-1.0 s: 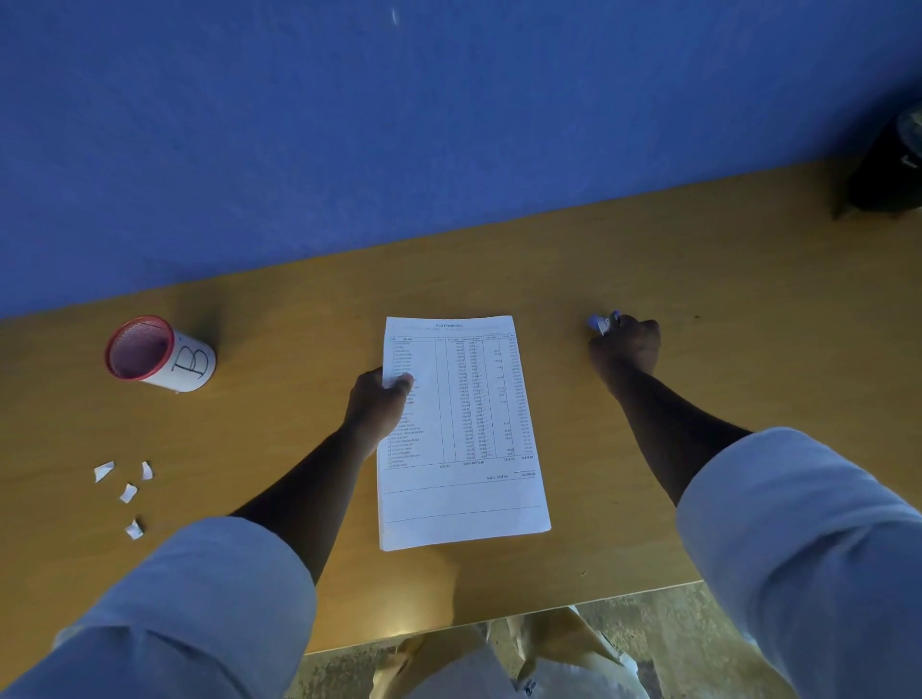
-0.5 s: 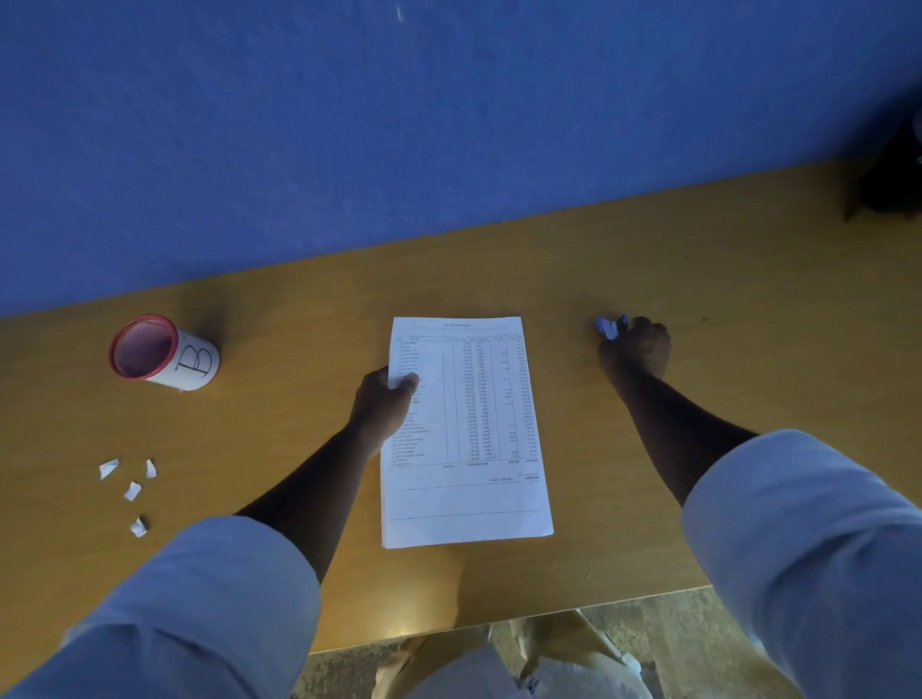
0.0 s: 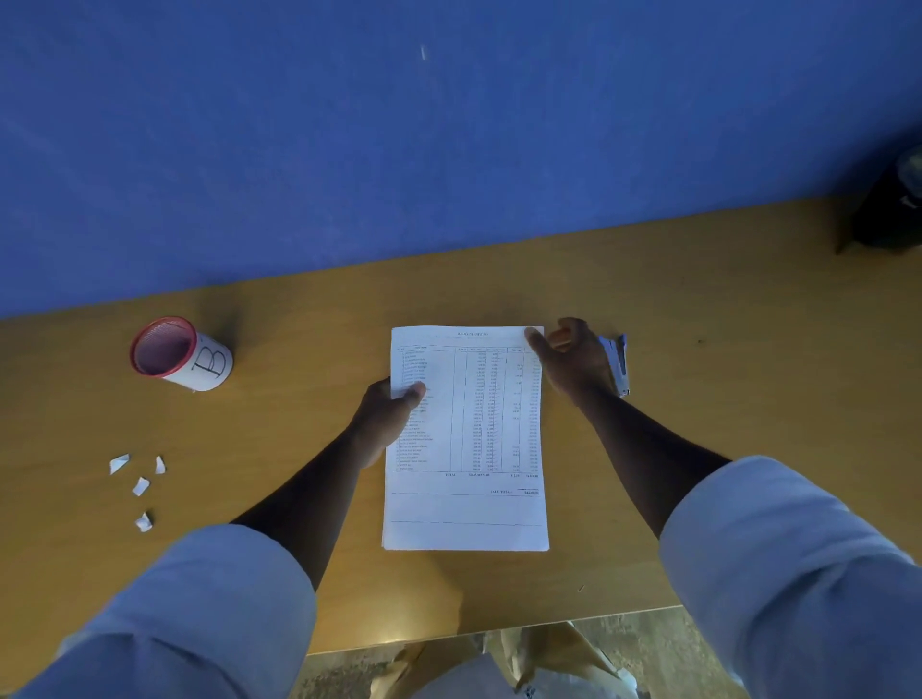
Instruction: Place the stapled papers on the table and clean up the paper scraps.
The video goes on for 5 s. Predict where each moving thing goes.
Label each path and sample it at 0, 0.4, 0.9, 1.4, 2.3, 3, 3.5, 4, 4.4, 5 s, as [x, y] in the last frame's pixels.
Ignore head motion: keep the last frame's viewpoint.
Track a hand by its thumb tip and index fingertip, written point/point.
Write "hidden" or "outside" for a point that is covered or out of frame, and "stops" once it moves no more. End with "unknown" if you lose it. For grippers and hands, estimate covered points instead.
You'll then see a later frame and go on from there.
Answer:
stapled printed papers: [465, 435] [448, 426] [426, 410] [415, 416] [421, 414] [421, 416] [413, 391] stops
left hand: [421, 383]/[426, 379] [394, 385]/[401, 383] [359, 409]/[360, 397] [350, 423]/[351, 407] [353, 435]/[341, 416] [348, 442]/[333, 424] [265, 462]/[266, 441] [134, 479]/[132, 464] [140, 488]/[112, 455] [127, 480]/[126, 471]
right hand: [530, 328]/[556, 325] [495, 399]/[492, 382] [476, 375]/[475, 365] [477, 389]/[457, 375] [485, 389]/[479, 370] [480, 384]/[478, 366] [356, 404]/[342, 405] [215, 445]/[211, 446] [165, 465]/[164, 456] [159, 471]/[157, 452]

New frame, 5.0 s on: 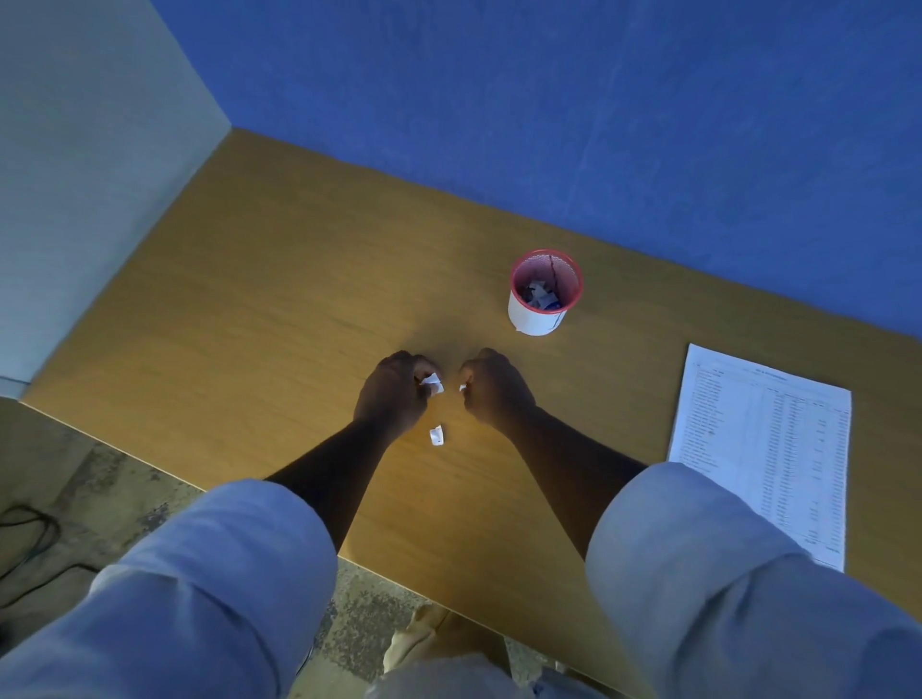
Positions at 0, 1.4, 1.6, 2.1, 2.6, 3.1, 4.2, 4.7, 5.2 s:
white paper scrap: [429, 379] [524, 274] [531, 279] hidden hidden hidden hidden hidden hidden
white paper scrap: [462, 388] [552, 283] [553, 282] hidden hidden hidden hidden hidden hidden
white paper scrap: [436, 435] [436, 435] [436, 435] [436, 435] [436, 435] [437, 435] [484, 342] [538, 272] hidden
left hand: [435, 387]/[437, 378] [531, 277]/[523, 265] [529, 274]/[531, 266] [476, 285]/[483, 278] [444, 355]/[430, 320] [440, 356]/[429, 324] [451, 358]/[430, 322] stops
right hand: [464, 393]/[462, 371] [565, 278]/[563, 271] [565, 276]/[568, 266] [515, 305]/[517, 299] [452, 398]/[451, 386] [432, 432]/[431, 415] [498, 343]/[501, 343] [550, 280]/[553, 272] [564, 280]/[567, 271]

